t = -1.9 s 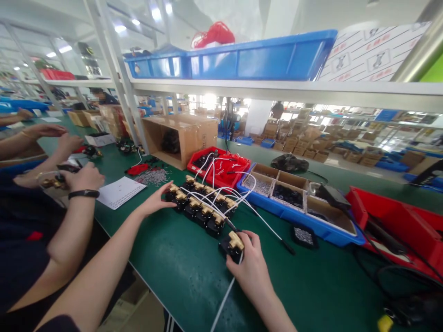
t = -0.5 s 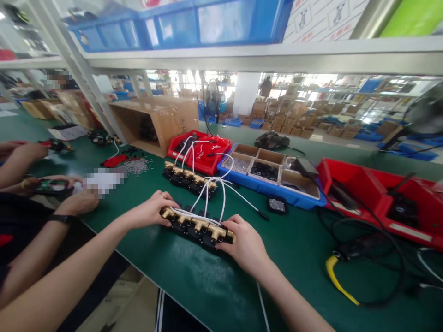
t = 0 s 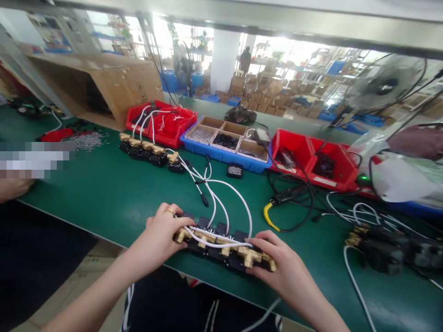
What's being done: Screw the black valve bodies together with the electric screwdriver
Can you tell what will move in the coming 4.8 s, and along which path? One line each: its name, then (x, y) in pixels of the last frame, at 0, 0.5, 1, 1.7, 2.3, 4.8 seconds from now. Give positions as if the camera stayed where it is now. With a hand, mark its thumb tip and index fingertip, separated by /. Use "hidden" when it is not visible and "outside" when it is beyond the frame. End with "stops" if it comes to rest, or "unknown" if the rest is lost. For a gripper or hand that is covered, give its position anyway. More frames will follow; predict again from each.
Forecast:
row of six black and brass valves with white cables: (221, 250) (245, 263) (247, 258) stops
left hand: (182, 243)/(193, 227) (203, 266)/(216, 236) (192, 206)/(194, 197) (251, 247)/(243, 236) (240, 241)/(232, 237) (135, 154)/(130, 140)
right hand: (251, 266)/(244, 247) (285, 284)/(271, 254) (299, 230)/(294, 212) (312, 199)/(317, 215) (274, 254)/(271, 251) unknown

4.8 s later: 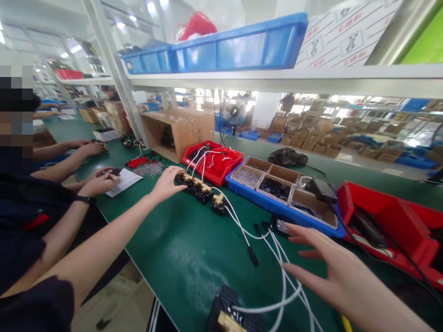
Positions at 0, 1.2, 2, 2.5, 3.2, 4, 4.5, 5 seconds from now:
row of five black and brass valves with white cables: (200, 191) (201, 190) (198, 199) (213, 237) (254, 279) (301, 301) (307, 306) outside
left hand: (189, 187)/(187, 174) (182, 184)/(189, 173) (182, 197)/(195, 185) (190, 231)/(201, 210) (216, 275)/(226, 235) (251, 270)/(259, 247) (258, 276)/(262, 247) outside

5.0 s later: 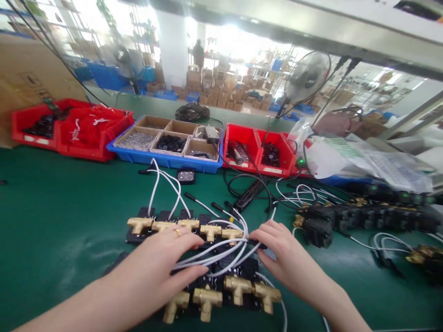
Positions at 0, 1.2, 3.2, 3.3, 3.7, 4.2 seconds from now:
row of six black and brass valves with white cables: (204, 293) (204, 293) (204, 293) (204, 293) (204, 293) (190, 297)
left hand: (205, 271)/(204, 250) (215, 264)/(220, 265) unknown
right hand: (260, 247)/(249, 247) (267, 245)/(257, 238) (256, 198)/(243, 191) (257, 198)/(243, 190) (278, 250)/(269, 238) (260, 299)/(248, 281)

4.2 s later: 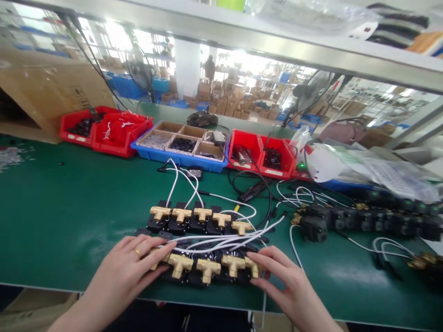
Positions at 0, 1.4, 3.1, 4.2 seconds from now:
row of six black and brass valves with white cables: (195, 266) (187, 271) stops
black electric screwdriver with yellow cord end: (253, 192) (331, 148) outside outside
left hand: (163, 262)/(175, 246) (232, 272)/(257, 259) outside outside/(281, 326)
right hand: (255, 276)/(245, 260) (312, 150)/(320, 142) outside/(383, 319) outside

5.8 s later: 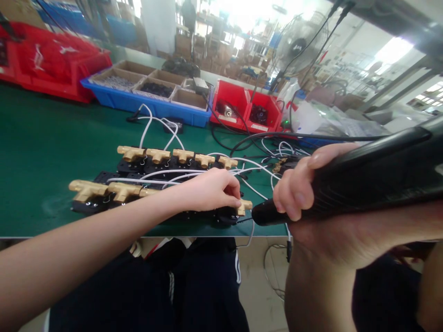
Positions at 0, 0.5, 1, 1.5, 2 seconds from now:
black electric screwdriver with yellow cord end: (363, 177) (368, 173) (377, 165) (374, 168) (377, 170)
left hand: (240, 205)/(237, 204) (246, 211)/(239, 211) (248, 210)/(242, 210) (245, 210)/(234, 210) (248, 205)/(240, 208)

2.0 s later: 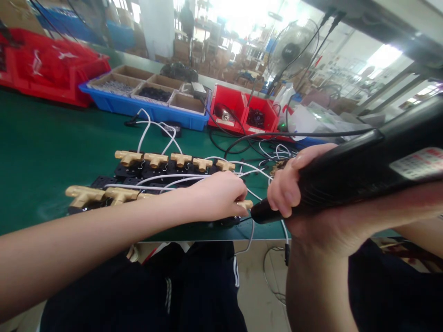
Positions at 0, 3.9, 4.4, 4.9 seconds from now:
left hand: (245, 207)/(237, 210) (235, 206)/(228, 208) (235, 206)/(223, 207) (237, 208)/(226, 209)

